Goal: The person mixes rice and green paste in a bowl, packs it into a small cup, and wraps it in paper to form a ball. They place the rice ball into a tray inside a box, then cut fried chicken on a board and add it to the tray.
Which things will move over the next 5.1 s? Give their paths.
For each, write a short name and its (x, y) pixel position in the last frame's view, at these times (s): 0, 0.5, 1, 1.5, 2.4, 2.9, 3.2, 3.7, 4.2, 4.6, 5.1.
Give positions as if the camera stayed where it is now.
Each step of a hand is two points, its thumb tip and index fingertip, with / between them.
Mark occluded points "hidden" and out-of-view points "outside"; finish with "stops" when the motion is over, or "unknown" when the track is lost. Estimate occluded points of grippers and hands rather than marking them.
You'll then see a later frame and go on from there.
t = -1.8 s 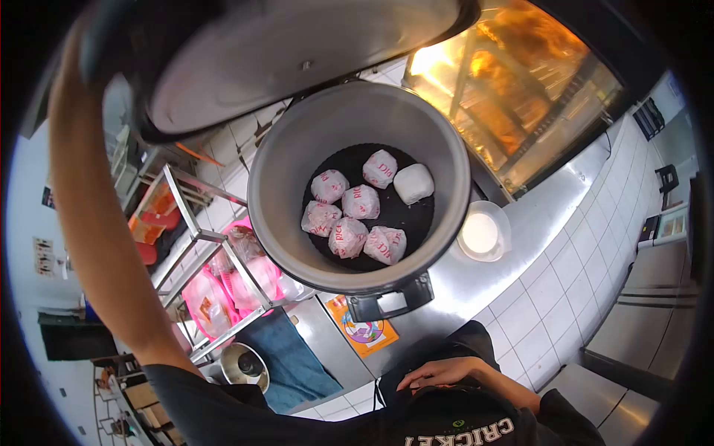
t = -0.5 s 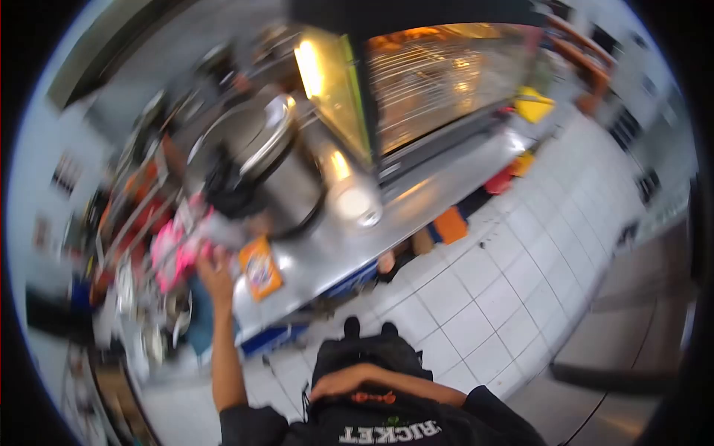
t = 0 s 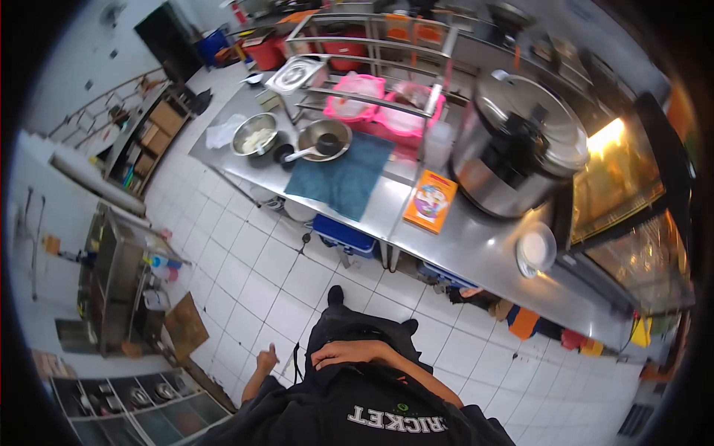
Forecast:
white plastic rice paddle: (259, 145) (259, 145) (259, 145) (255, 141) (265, 95) (275, 105) (270, 102) (254, 140) (258, 139) (247, 142) (258, 144)
clear square container lid: hidden (262, 95) (262, 95) (265, 92) (255, 92) (254, 92) (254, 90) (252, 100) stops
left hand: (274, 342)/(278, 360) (243, 317)/(256, 329) (215, 167)/(220, 172) (265, 102)/(261, 85) (250, 84)/(262, 91) (250, 84)/(261, 91) (250, 83)/(260, 90) (246, 91)/(257, 100) (239, 117)/(243, 120) (241, 132)/(241, 136) (240, 134)/(240, 136)
right hand: (317, 368)/(321, 368) (227, 315)/(232, 322) (245, 148)/(250, 149) (246, 142)/(256, 141) (256, 98)/(263, 99) (268, 104)/(272, 109) (264, 104)/(264, 109) (248, 138)/(252, 142) (246, 143)/(252, 142) (238, 148)/(243, 146) (251, 141)/(257, 145)

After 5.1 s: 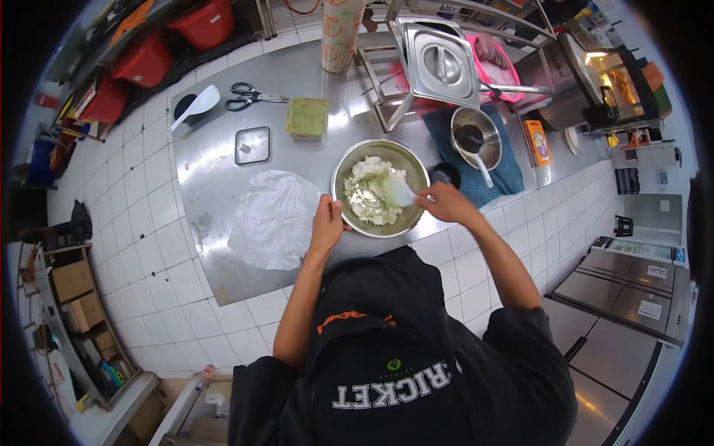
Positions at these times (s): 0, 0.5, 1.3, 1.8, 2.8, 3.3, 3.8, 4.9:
white plastic rice paddle: (402, 193) (394, 172) (387, 185) (389, 175) (384, 202) (382, 197) (378, 205) (384, 212)
right hand: (417, 199)/(416, 196) (406, 196)/(404, 181) (408, 197)/(408, 195) (405, 202)/(403, 191) (402, 206)/(402, 202) (398, 226)/(396, 207) (398, 222)/(401, 219) (403, 233)/(399, 212)

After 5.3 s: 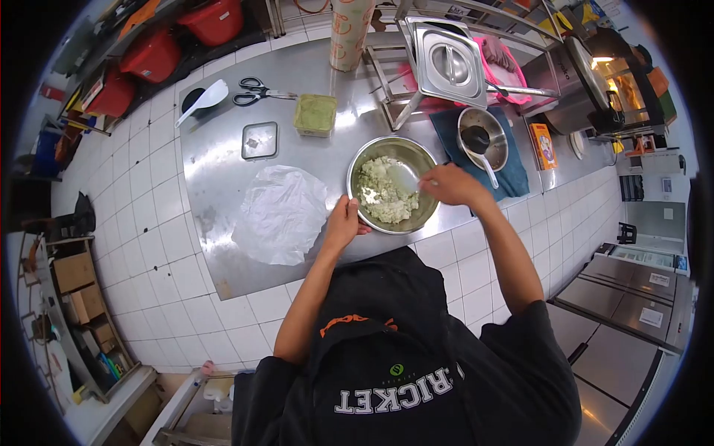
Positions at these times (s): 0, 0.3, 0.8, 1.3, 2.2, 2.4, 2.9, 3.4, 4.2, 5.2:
white plastic rice paddle: (406, 180) (393, 209) (420, 175) (422, 218) (405, 168) (395, 182) (391, 174) (397, 211) (391, 201) (399, 192)
right hand: (421, 182)/(423, 183) (413, 228)/(410, 219) (432, 181)/(432, 181) (440, 222)/(439, 218) (411, 170)/(419, 181) (403, 174)/(412, 187) (405, 198)/(404, 184) (411, 221)/(409, 208) (403, 225)/(405, 213) (417, 193)/(419, 192)

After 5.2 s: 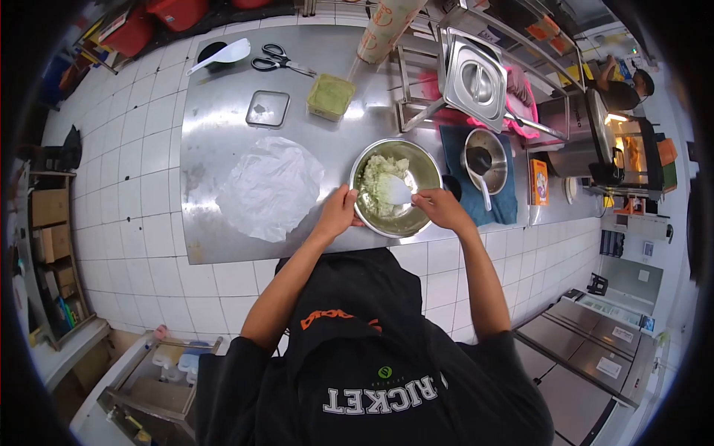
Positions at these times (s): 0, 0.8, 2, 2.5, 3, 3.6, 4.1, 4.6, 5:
white plastic rice paddle: (397, 192) (399, 192) (389, 173) (378, 203) (383, 192) (399, 169) (383, 205) (410, 175) (421, 180)
right hand: (415, 196)/(416, 196) (413, 209)/(416, 204) (401, 189)/(402, 181) (397, 215)/(400, 211) (401, 199)/(406, 202) (413, 185)/(418, 187) (404, 219)/(409, 217) (419, 197)/(422, 196) (439, 195)/(442, 195)

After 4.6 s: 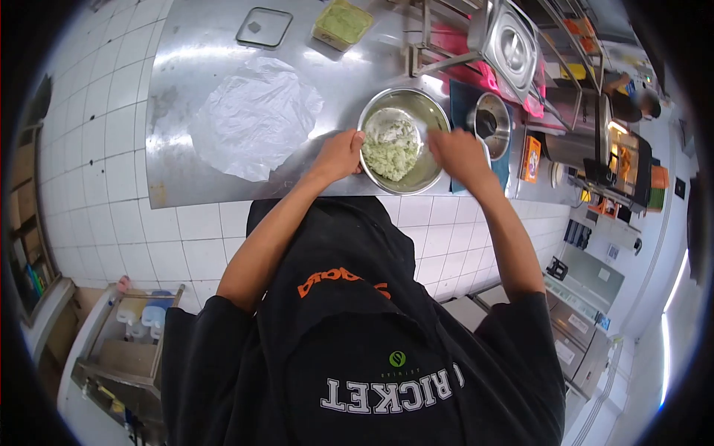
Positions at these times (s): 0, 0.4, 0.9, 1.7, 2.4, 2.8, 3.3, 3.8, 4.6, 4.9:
white plastic rice paddle: (425, 123) (435, 131) (416, 143) (434, 151) (446, 120) (426, 158) (433, 153) (431, 149) (431, 149) (393, 143)
small black cup: (457, 148) (457, 148) (457, 148) (457, 148) (457, 148) (457, 148) (457, 148) (457, 148) (348, 142) (309, 159)
left hand: (363, 133)/(360, 149) (364, 135)/(362, 152) (362, 136)/(364, 151) (364, 136)/(364, 151) (365, 135)/(364, 150) (365, 133)/(366, 149) (364, 133)/(364, 146) (358, 124)/(352, 143) (321, 109)/(355, 122) (298, 133)/(324, 135)
right hand: (430, 148)/(432, 148) (449, 150)/(450, 151) (411, 171)/(410, 152) (442, 161)/(440, 168) (430, 147)/(430, 145) (420, 177)/(424, 178) (432, 162)/(431, 163) (421, 172)/(418, 165) (385, 186)/(392, 163) (377, 160)/(393, 147)

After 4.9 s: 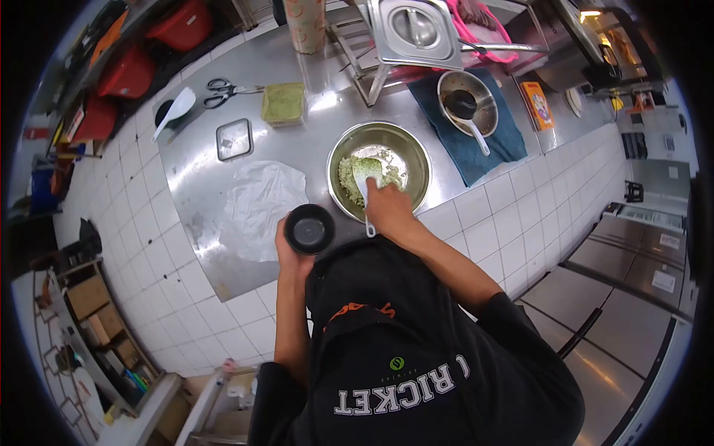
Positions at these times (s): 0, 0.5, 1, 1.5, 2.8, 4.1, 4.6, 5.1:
white plastic rice paddle: (367, 184) (404, 153) (364, 198) (371, 192) (416, 162) (382, 179) (357, 202) (362, 189)
small black cup: (309, 230) (335, 237) (346, 242) (336, 246) (339, 205) (336, 240) stops
left hand: (289, 215)/(309, 207) (316, 216)/(327, 205) (327, 221)/(340, 201) (317, 221)/(333, 199) (318, 189)/(339, 182) (313, 222)/(329, 204) (312, 224)/(332, 205) (318, 220)/(334, 199)
right hand: (364, 203)/(373, 184) (417, 176)/(419, 165) (376, 218)/(380, 214) (385, 188)/(392, 195) (444, 183)/(436, 172) (391, 188)/(393, 186) (363, 229)/(371, 223) (378, 185)/(382, 192)

